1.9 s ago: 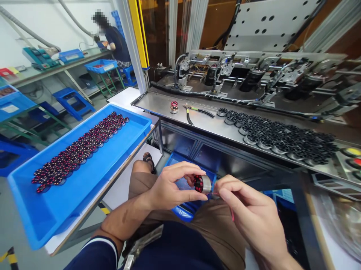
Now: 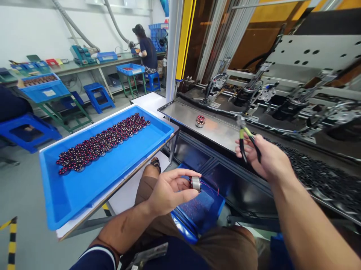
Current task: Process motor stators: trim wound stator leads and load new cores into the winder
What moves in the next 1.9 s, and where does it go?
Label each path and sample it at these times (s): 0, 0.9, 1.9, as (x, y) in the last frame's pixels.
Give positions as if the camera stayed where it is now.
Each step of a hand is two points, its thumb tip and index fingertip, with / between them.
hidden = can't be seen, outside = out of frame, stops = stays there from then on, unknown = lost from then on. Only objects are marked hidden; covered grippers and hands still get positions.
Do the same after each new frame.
red-wound motor stator: (195, 183) (221, 200) (219, 204)
left hand: (202, 195)/(200, 175) (232, 216)/(226, 192) (220, 206)/(223, 198)

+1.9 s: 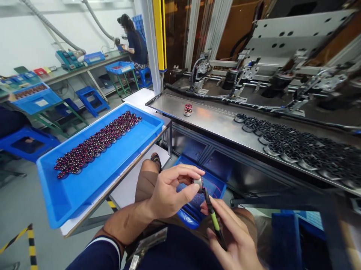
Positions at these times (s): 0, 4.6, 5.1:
green and black wire cutters: (212, 211) (210, 115) (210, 115)
left hand: (199, 186)/(201, 178) (187, 116)/(185, 113) (191, 112)/(188, 109)

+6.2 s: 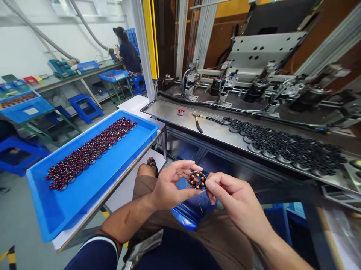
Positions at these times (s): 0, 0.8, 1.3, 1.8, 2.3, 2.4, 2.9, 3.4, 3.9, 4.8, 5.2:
copper-wound motor stator: (197, 181) (197, 180) (201, 189) (205, 188) (203, 189) (203, 192) (198, 191) (196, 186) (199, 191) (198, 190) (206, 200)
left hand: (203, 194)/(194, 165) (202, 196)/(196, 160) (205, 210)/(199, 168) (207, 205)/(202, 170) (211, 214)/(210, 182) (213, 207)/(211, 184) (204, 199)/(203, 182) (203, 195)/(197, 178) (202, 199)/(204, 181) (201, 200)/(205, 180) (214, 219)/(215, 194)
right hand: (204, 178)/(211, 197) (207, 224)/(207, 224) (207, 197)/(216, 215) (219, 204)/(225, 203) (212, 196)/(215, 206) (213, 195)/(215, 202) (211, 190)/(210, 192) (210, 195)/(206, 191) (213, 191)/(209, 200) (212, 203)/(210, 206) (216, 217)/(208, 202)

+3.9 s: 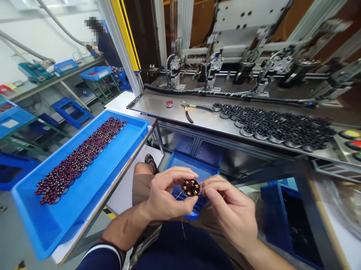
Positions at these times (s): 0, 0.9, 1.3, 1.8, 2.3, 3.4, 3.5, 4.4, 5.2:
copper-wound motor stator: (191, 187) (189, 187) (197, 198) (201, 191) (199, 189) (204, 184) (203, 185) (203, 189) (206, 194)
left hand: (195, 194)/(195, 176) (193, 196)/(195, 175) (207, 215)/(207, 188) (209, 210)/(204, 180) (211, 211)/(199, 167) (202, 196)/(199, 181) (203, 200)/(197, 179) (203, 199)/(206, 183) (201, 200)/(211, 193)
right hand: (204, 186)/(202, 195) (204, 199)/(201, 204) (207, 215)/(196, 202) (215, 194)/(207, 200) (215, 189)/(209, 195) (220, 188)/(214, 197) (218, 186)/(214, 197) (207, 179)/(207, 195) (229, 205)/(246, 173)

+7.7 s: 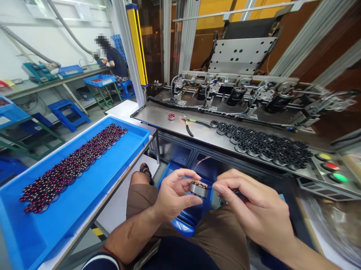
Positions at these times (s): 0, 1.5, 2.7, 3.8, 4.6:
green and black wire cutters: (190, 124) (190, 124) (190, 124) (189, 123) (212, 224)
copper-wound motor stator: (198, 189) (205, 195) (204, 201) (166, 174) (187, 183)
left hand: (205, 204)/(194, 177) (213, 208)/(206, 183) (202, 204)/(216, 194) (168, 174)/(168, 170) (193, 193)/(190, 174)
right hand: (218, 180)/(217, 195) (213, 203)/(213, 190) (216, 208)/(215, 198) (186, 129)/(191, 123) (209, 235)/(205, 209)

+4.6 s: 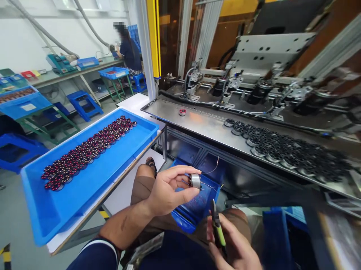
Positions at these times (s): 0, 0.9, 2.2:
green and black wire cutters: (217, 227) (210, 214) (206, 213)
copper-wound motor stator: (195, 181) (193, 184) (194, 193)
left hand: (201, 192)/(199, 173) (198, 193)/(197, 178) (195, 195)/(198, 188)
right hand: (213, 237)/(211, 210) (210, 225)/(205, 198) (205, 225)/(199, 198)

